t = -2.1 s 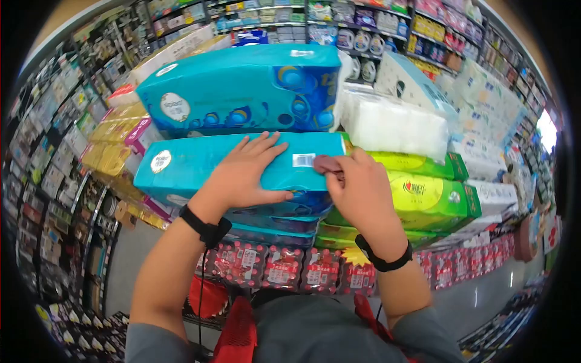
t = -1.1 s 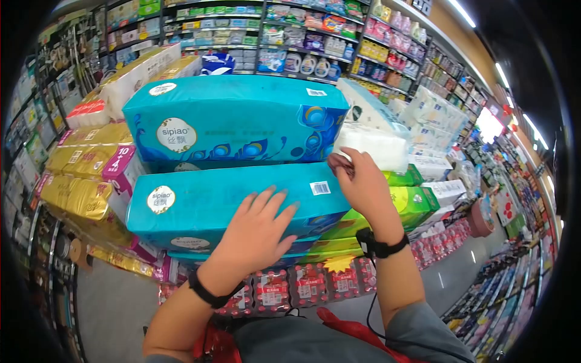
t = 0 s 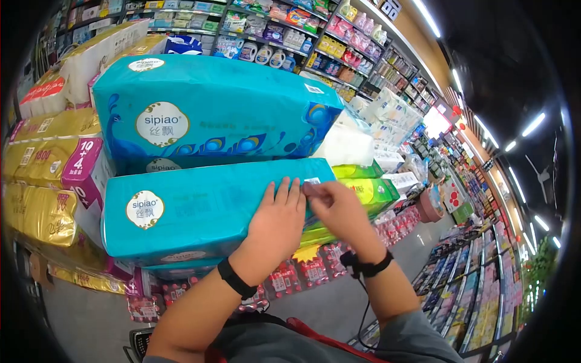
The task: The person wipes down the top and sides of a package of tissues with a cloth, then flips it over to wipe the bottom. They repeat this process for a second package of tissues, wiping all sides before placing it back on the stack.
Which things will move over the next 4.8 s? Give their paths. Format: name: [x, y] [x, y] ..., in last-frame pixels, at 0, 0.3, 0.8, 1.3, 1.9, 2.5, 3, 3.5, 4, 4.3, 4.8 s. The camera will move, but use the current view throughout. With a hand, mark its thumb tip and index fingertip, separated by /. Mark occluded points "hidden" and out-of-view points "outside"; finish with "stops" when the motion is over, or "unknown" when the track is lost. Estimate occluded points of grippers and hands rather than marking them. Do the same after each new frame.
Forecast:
brownish-pink cloth: [314, 191] [321, 195] [289, 201] [316, 188] [276, 174] [278, 161] [245, 203] [288, 189] [297, 186] [143, 192] [260, 165]
left hand: [299, 219]/[299, 188] [298, 220]/[299, 187] [282, 225]/[264, 181] [277, 226]/[259, 182] [279, 231]/[260, 183] [235, 240]/[212, 192] [236, 236]/[208, 178] [184, 253]/[153, 209] [159, 255]/[113, 210] [160, 250]/[105, 212] [159, 252]/[111, 223]
right hand: [315, 196]/[314, 193] [322, 201]/[322, 195] [295, 206]/[292, 197] [312, 195]/[311, 190] [274, 178]/[274, 171] [271, 162]/[271, 163] [247, 208]/[244, 201] [286, 196]/[285, 187] [298, 191]/[293, 186] [153, 212]/[150, 200] [258, 177]/[257, 166]

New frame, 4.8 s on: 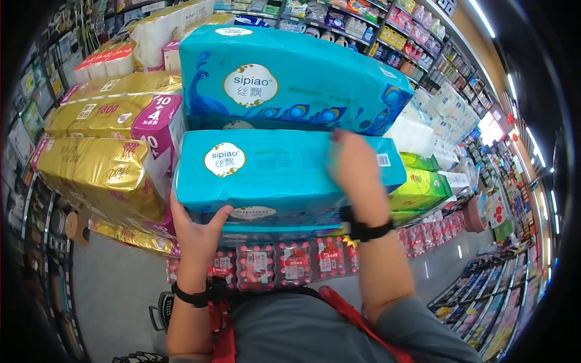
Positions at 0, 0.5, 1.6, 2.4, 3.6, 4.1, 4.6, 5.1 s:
brownish-pink cloth: [338, 136] [296, 127] [392, 195] [408, 175] [367, 156] [330, 148] [256, 142] [355, 135]
left hand: [228, 207]/[182, 175] [228, 209]/[186, 180] [219, 218]/[185, 188] [218, 173]/[178, 147] [212, 176]/[199, 149] [208, 179]/[198, 149] stops
right hand: [335, 147]/[334, 137] [285, 138]/[284, 133] [400, 185]/[395, 174] [393, 182]/[404, 167] [356, 169]/[365, 148] [333, 167]/[324, 152] [252, 182]/[246, 151] [336, 151]/[332, 144]

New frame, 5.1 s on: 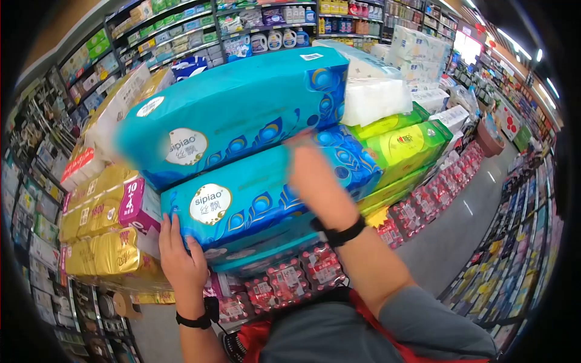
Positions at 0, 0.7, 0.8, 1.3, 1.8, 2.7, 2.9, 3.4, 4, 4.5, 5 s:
brownish-pink cloth: [304, 138] [320, 134] [278, 153] [352, 149] [357, 155] [238, 190] [166, 230] [159, 231] [332, 144] [162, 209] [187, 191]
left hand: [187, 239]/[173, 217] [186, 237]/[173, 215] [185, 238]/[173, 216] [187, 235]/[173, 215] [190, 237]/[173, 220] [203, 251]/[164, 232] [200, 250]/[164, 233] [201, 252]/[168, 232] stops
right hand: [291, 163]/[285, 158] [323, 158]/[311, 139] [286, 186]/[271, 166] [357, 154]/[350, 139] [351, 165]/[359, 141] [238, 208]/[238, 187] [180, 258]/[165, 239] [175, 251]/[165, 239] [330, 150]/[330, 144] [168, 234]/[160, 225] [190, 215]/[180, 201]

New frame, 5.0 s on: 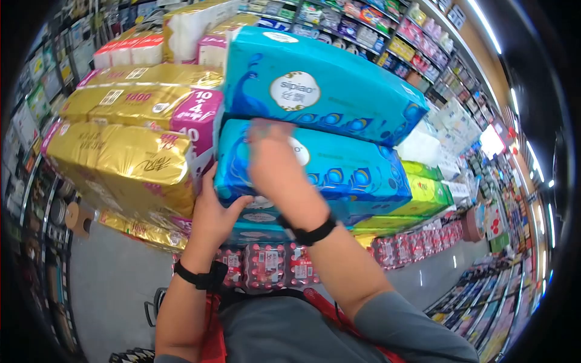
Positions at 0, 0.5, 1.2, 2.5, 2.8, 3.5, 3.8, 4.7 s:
brownish-pink cloth: [269, 131] [390, 158] [356, 159] [315, 135] [304, 149] [281, 140] [339, 156] [292, 132]
right hand: [258, 154]/[254, 137] [385, 167]/[383, 161] [356, 180]/[352, 161] [294, 160]/[295, 146] [302, 183]/[298, 165] [263, 176]/[261, 155] [332, 182]/[330, 163] [264, 157]/[268, 144]

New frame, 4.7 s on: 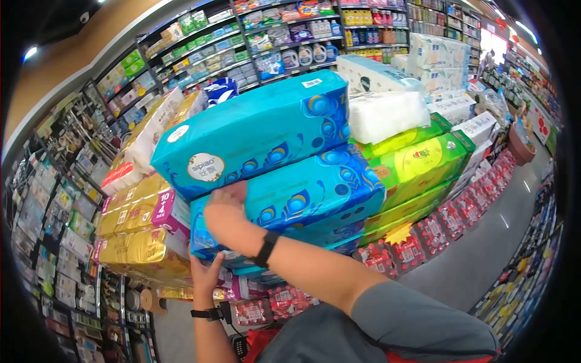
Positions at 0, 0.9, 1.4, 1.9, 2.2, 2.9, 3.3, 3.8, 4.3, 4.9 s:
brownish-pink cloth: [232, 191] [358, 170] [304, 167] [194, 222] [295, 177] [327, 166] [242, 210] [207, 217] [264, 198] [297, 164]
right hand: [217, 221]/[217, 209] [366, 173]/[368, 168] [287, 185]/[291, 176] [196, 246]/[189, 237] [304, 186]/[297, 172] [329, 179]/[330, 164] [253, 223]/[247, 209] [215, 235]/[209, 224] [272, 211]/[269, 200] [298, 174]/[294, 167]

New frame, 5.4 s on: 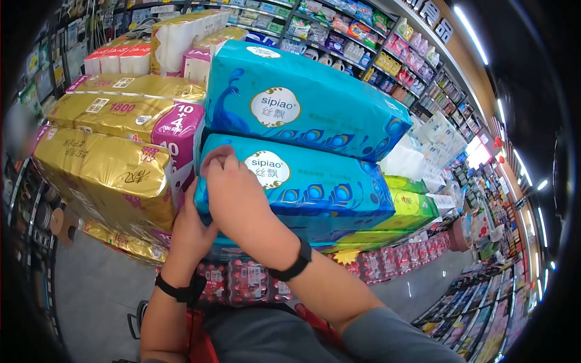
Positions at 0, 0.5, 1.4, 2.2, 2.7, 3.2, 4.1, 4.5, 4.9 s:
brownish-pink cloth: [218, 158] [379, 185] [211, 153] [381, 188] [337, 156] [216, 158] [386, 187] [377, 178] [371, 177]
right hand: [219, 187]/[217, 168] [380, 195]/[379, 186] [209, 177]/[206, 162] [385, 200]/[382, 187] [332, 168]/[332, 159] [214, 198]/[214, 171] [378, 200]/[388, 178] [371, 185]/[379, 171] [371, 182]/[370, 177]

